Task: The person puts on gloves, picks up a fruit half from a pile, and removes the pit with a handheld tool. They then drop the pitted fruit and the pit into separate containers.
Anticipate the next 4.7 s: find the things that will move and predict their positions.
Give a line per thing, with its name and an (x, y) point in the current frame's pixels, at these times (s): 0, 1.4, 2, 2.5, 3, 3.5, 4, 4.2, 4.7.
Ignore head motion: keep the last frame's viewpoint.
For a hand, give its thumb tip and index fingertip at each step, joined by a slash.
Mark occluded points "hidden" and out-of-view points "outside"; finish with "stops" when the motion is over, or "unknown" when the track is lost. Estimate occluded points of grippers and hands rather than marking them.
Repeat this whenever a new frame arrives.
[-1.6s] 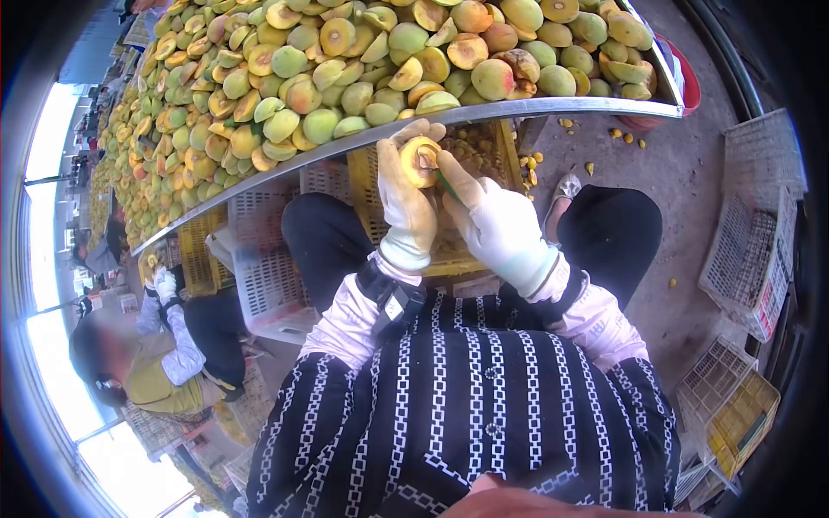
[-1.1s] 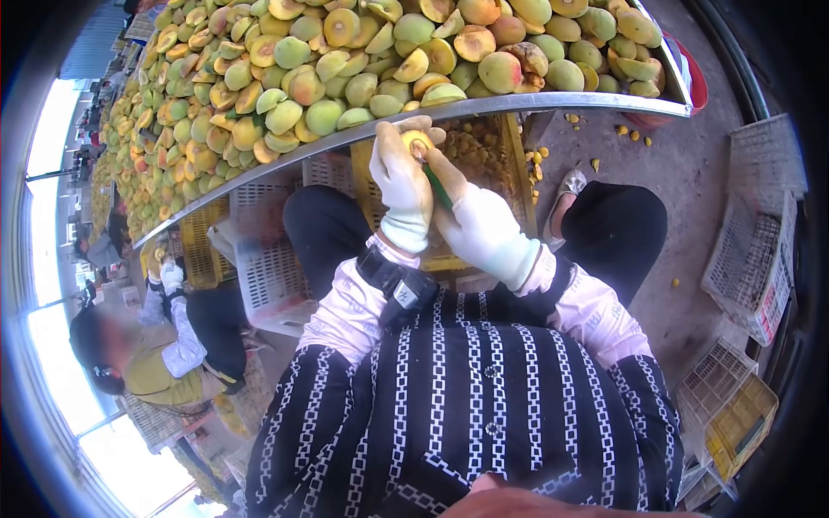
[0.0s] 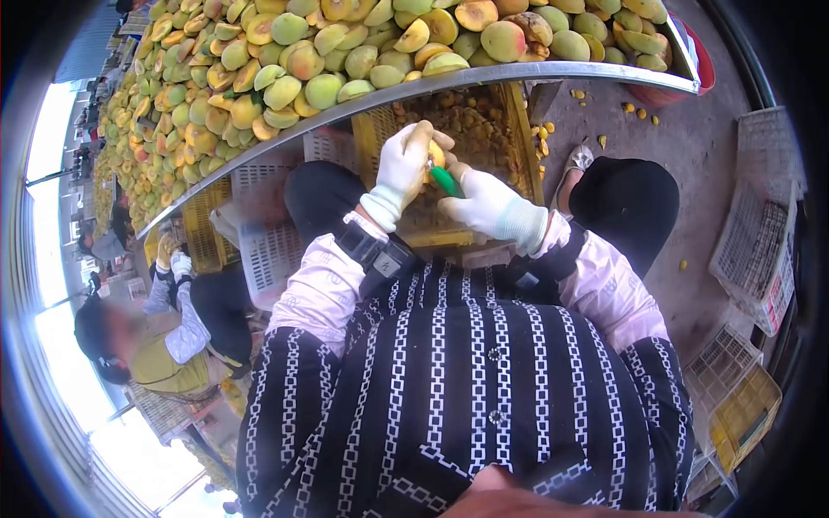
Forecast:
green-handled pitting tool: (444, 180) (463, 153) (485, 152) (466, 148) (438, 148) (454, 159) (447, 173) (441, 169) (443, 183)
green-skinned peach half: (288, 28) (288, 28) (288, 28) (283, 20) (378, 119) (428, 132) (418, 145) (421, 152) (423, 167)
brown peach pit: hidden hidden hidden hidden (380, 118) (430, 130) (423, 143) (421, 148) (426, 162)
left hand: (424, 124)/(444, 139) (263, 213)/(251, 204) (421, 163)/(415, 132) (303, 34)/(272, 15) (332, 98)/(384, 83) (385, 102)/(437, 98) (407, 100)/(445, 127) (398, 124)/(421, 116) (421, 126)/(441, 152)
right hand: (444, 202)/(448, 181) (463, 170)/(465, 146) (488, 168)/(498, 153) (470, 169)/(472, 139) (451, 174)/(440, 128) (469, 181)/(448, 127) (454, 192)/(437, 143) (446, 189)/(446, 156) (441, 211)/(442, 177)

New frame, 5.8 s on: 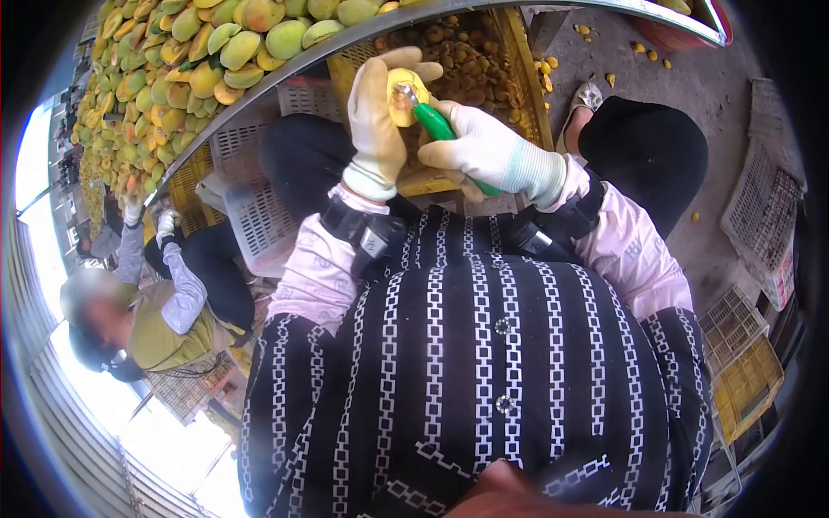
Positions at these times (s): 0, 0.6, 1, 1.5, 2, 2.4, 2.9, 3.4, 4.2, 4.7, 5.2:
green-handled pitting tool: (435, 126) (436, 136) (437, 137) (447, 125) (451, 124) (462, 119) (462, 88) (490, 71) (448, 94) (439, 92) (445, 112)
green-skinned peach half: (405, 97) (415, 111) (416, 103) (417, 86) (422, 86) (434, 76) (407, 67) (357, 107) hidden hidden hidden
yellow peach half with reddish center: hidden hidden hidden hidden hidden hidden hidden hidden outside (374, 67) (406, 75)
brown peach pit: (403, 96) (412, 109) (412, 105) (408, 93) (413, 90) (421, 82) (446, 52) hidden hidden hidden hidden
left hand: (368, 62)/(413, 58) (390, 71)/(429, 81) (388, 68)/(423, 73) (370, 60)/(409, 47) (380, 60)/(414, 48) (376, 47)/(421, 39) (357, 39)/(394, 35) (300, 85)/(370, 68) outside (316, 42)/(381, 18) (351, 44)/(416, 36)
right hand: (427, 153)/(419, 139) (436, 173)/(431, 162) (432, 176)/(435, 176) (444, 149)/(449, 168) (448, 163)/(461, 172) (453, 159)/(479, 172) (443, 109)/(455, 97) (481, 84)/(499, 72) (450, 114)/(450, 75) (462, 118)/(434, 62) (471, 132)/(433, 69)

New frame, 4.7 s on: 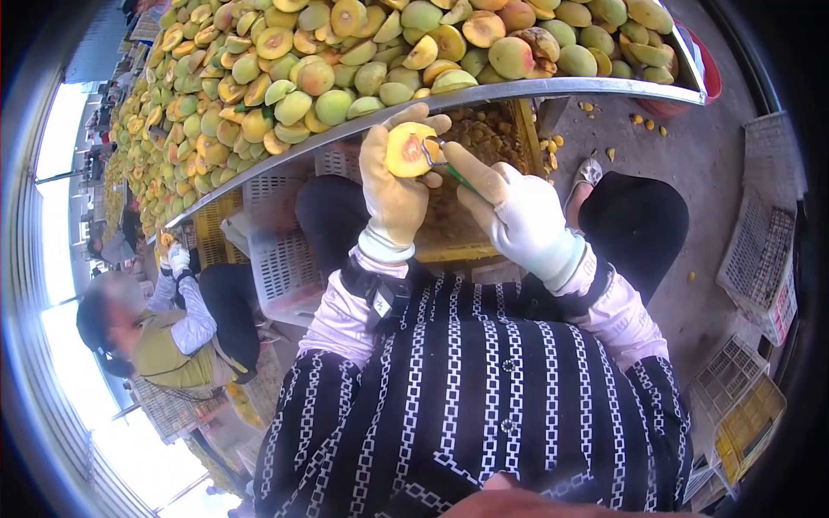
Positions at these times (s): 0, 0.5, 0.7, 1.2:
green-handled pitting tool: (457, 176) (461, 192) (459, 194) (452, 188)
yellow peach half with reddish center: (409, 150) (434, 160) (432, 159) (433, 153)
left hand: (368, 124)/(417, 109) (396, 131)/(443, 127) (403, 130)/(443, 132) (400, 119)/(445, 126)
right hand: (473, 198)/(456, 153) (480, 208)/(454, 157) (466, 214)/(452, 157) (452, 207)/(442, 157)

